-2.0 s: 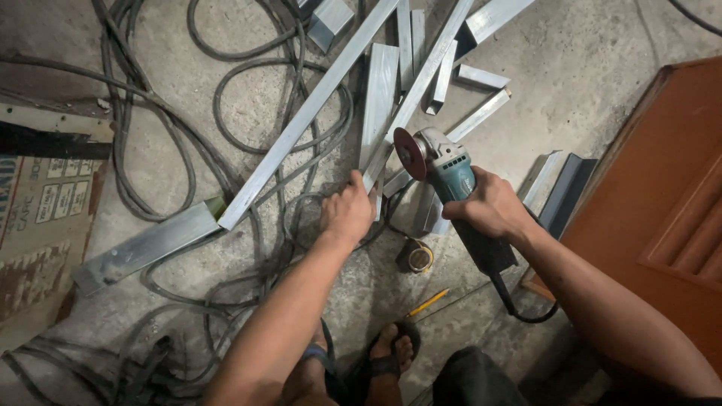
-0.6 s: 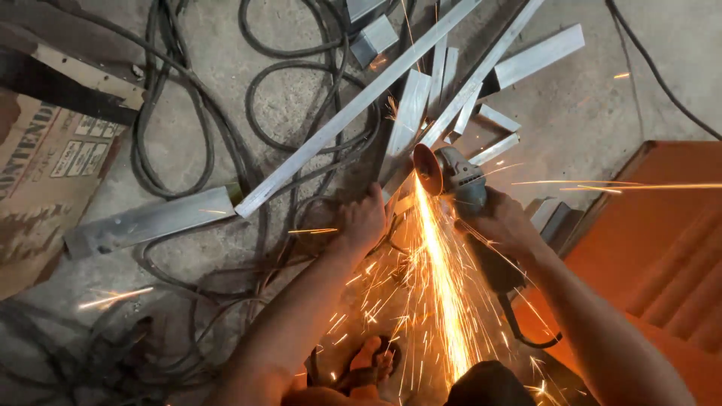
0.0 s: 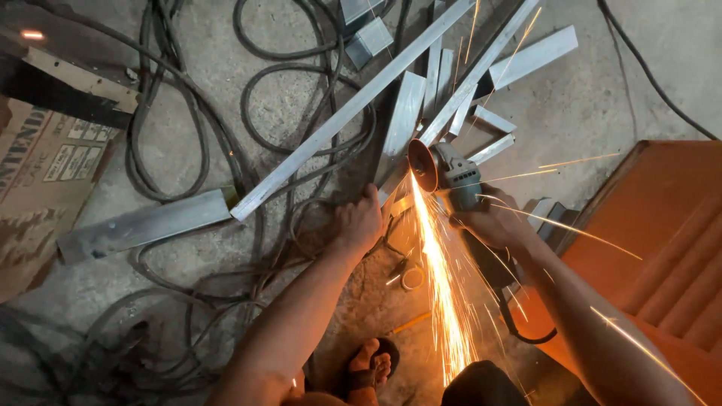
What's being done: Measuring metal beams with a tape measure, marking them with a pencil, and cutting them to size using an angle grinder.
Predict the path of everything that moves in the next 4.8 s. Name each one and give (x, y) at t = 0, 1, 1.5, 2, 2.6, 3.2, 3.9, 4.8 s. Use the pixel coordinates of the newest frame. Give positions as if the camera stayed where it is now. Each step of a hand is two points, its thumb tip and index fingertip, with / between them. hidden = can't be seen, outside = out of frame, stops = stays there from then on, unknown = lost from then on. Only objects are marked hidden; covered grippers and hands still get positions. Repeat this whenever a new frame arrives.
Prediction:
teal angle grinder: (463, 194) (460, 192) (461, 190) (465, 196) (464, 193) (459, 194) (482, 212) (474, 216)
long square metal tube: (463, 90) (465, 91) (466, 93) (468, 92) (469, 88) (470, 88) (484, 104) (484, 104)
left hand: (387, 199)/(370, 197) (385, 204)/(371, 199) (386, 205)/(370, 199) (385, 203)/(370, 196) (386, 203)/(371, 194) (383, 207)/(368, 192) (384, 233)/(383, 227) (408, 237)/(392, 226)
right hand: (445, 221)/(460, 205) (442, 212)/(457, 206) (443, 211)/(459, 193) (450, 219)/(464, 204) (448, 219)/(464, 201) (444, 221)/(461, 199) (470, 253)/(503, 209) (470, 253)/(507, 203)

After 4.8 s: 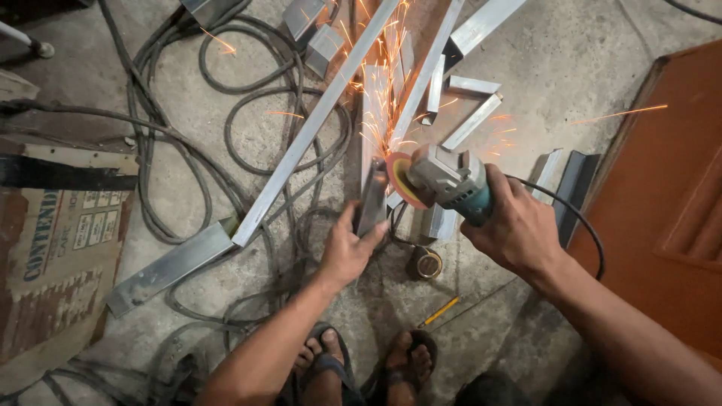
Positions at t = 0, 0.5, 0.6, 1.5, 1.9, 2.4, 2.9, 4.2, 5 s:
teal angle grinder: (453, 186) (446, 184) (444, 186) (453, 187) (445, 189) (453, 176) (445, 186) (469, 206) (466, 202)
short square metal tube: (371, 203) (370, 205) (369, 204) (368, 206) (366, 207) (358, 209) (359, 207) (329, 187) (333, 191)
left hand: (393, 223)/(379, 216) (384, 225)/(354, 207) (385, 225)/(356, 207) (382, 224)/(372, 212) (384, 230)/(373, 219) (372, 225)/(360, 220) (384, 227)/(370, 221) (345, 194)/(339, 174) (344, 195)/(349, 175)
right hand: (460, 225)/(484, 165) (461, 224)/(479, 166) (459, 226)/(478, 167) (462, 227)/(487, 166) (462, 227)/(484, 168) (470, 210)/(489, 153) (463, 214)/(486, 161) (451, 253)/(467, 213) (444, 244)/(466, 211)

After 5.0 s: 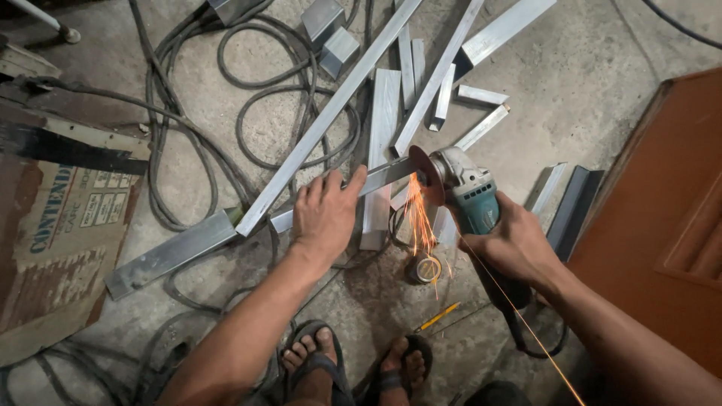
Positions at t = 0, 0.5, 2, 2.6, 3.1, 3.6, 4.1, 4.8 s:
teal angle grinder: (475, 209) (484, 202) (505, 226) (598, 311) (624, 354) (584, 274) (543, 243) (491, 244)
long square metal tube: (438, 77) (438, 77) (438, 77) (466, 74) outside (524, 98) (448, 289) (389, 244)
short square metal tube: (344, 192) (372, 193) (339, 211) (358, 206) stops
left hand: (355, 196)/(361, 176) (389, 211)/(370, 188) (351, 226)/(337, 215) (423, 117)/(432, 113) (492, 250)/(503, 256) (441, 396)/(417, 369) (387, 209)/(371, 183) (394, 212)/(387, 207)
right hand: (451, 248)/(474, 218) (460, 244)/(480, 207) (490, 260)/(512, 219) (573, 343)/(580, 322) (591, 363)/(600, 356) (559, 282)/(567, 272) (516, 266)/(531, 244) (470, 276)/(484, 252)

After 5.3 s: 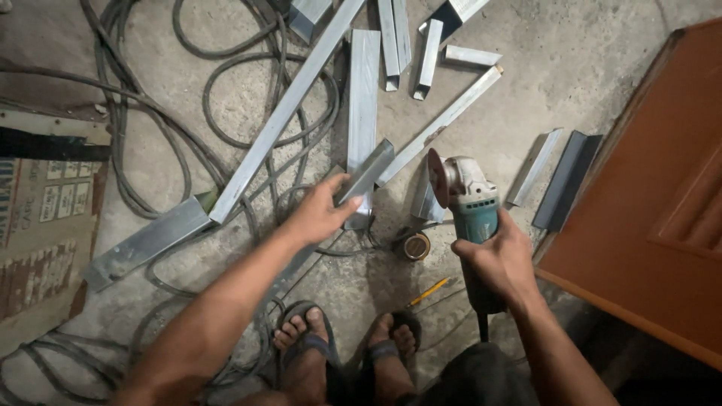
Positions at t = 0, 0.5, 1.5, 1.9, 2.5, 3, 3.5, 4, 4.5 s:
teal angle grinder: (474, 220) (442, 199) (435, 201) (448, 204) (441, 205) (444, 203) (463, 204) (457, 197) (446, 194)
long square metal tube: (310, 235) (310, 236) (311, 249) (306, 253) (300, 270) (310, 267) (310, 268) (313, 272) (307, 281)
left hand: (367, 204)/(359, 185) (359, 200)/(351, 184) (356, 201)/(350, 186) (351, 199)/(356, 192) (357, 209)/(345, 193) (355, 211)/(353, 199) (355, 211)/(360, 204) (366, 222)/(361, 206) (363, 225)/(360, 209)
right hand: (449, 252)/(474, 222) (436, 241)/(472, 194) (433, 240)/(469, 191) (443, 244)/(481, 195) (443, 248)/(478, 195) (445, 245)/(478, 193) (456, 248)/(482, 196) (446, 243)/(480, 191) (443, 237)/(477, 185)

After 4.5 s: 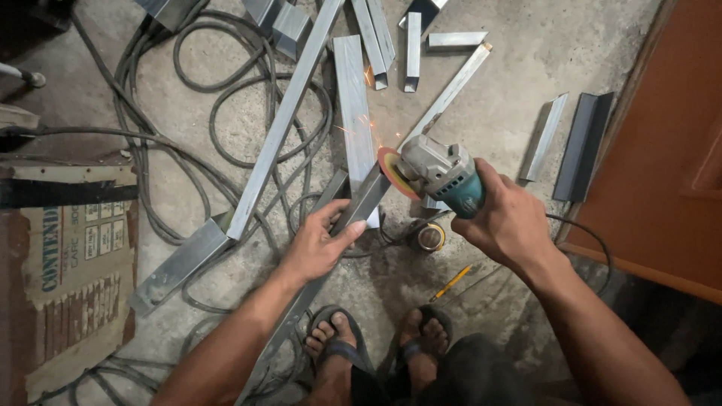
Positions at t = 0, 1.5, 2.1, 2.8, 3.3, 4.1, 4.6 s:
teal angle grinder: (443, 180) (457, 164) (442, 165) (440, 190) (436, 196) stops
left hand: (363, 223)/(360, 208) (353, 231)/(363, 225) (353, 231)/(358, 221) (346, 222)/(336, 207) (350, 224)/(345, 209) stops
right hand: (446, 224)/(473, 166) (461, 212)/(487, 154) (454, 216)/(471, 149) (450, 235)/(473, 176) (446, 237)/(466, 179) stops

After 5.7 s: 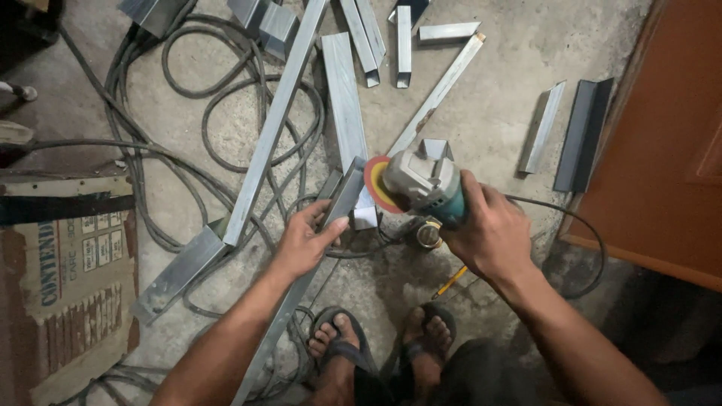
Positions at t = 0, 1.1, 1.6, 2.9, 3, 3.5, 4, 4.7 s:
teal angle grinder: (426, 188) (464, 190) (457, 195) (442, 200) (442, 198) (444, 200) (447, 198) (434, 177)
long square metal tube: (297, 282) (291, 278) (302, 272) (325, 263) (324, 260) (323, 262) (312, 243) (310, 247)
left hand: (343, 218)/(340, 210) (335, 229)/(324, 187) (356, 220)/(348, 186) (367, 220)/(360, 190) (366, 219)/(359, 189) (366, 220)/(359, 190) (353, 212)/(346, 184) (343, 205)/(345, 191)
right hand: (445, 226)/(461, 170) (446, 231)/(473, 187) (439, 237)/(461, 202) (422, 242)/(437, 211) (426, 241)/(441, 210) (425, 244)/(442, 216) (429, 242)/(450, 212) (446, 222)/(464, 166)

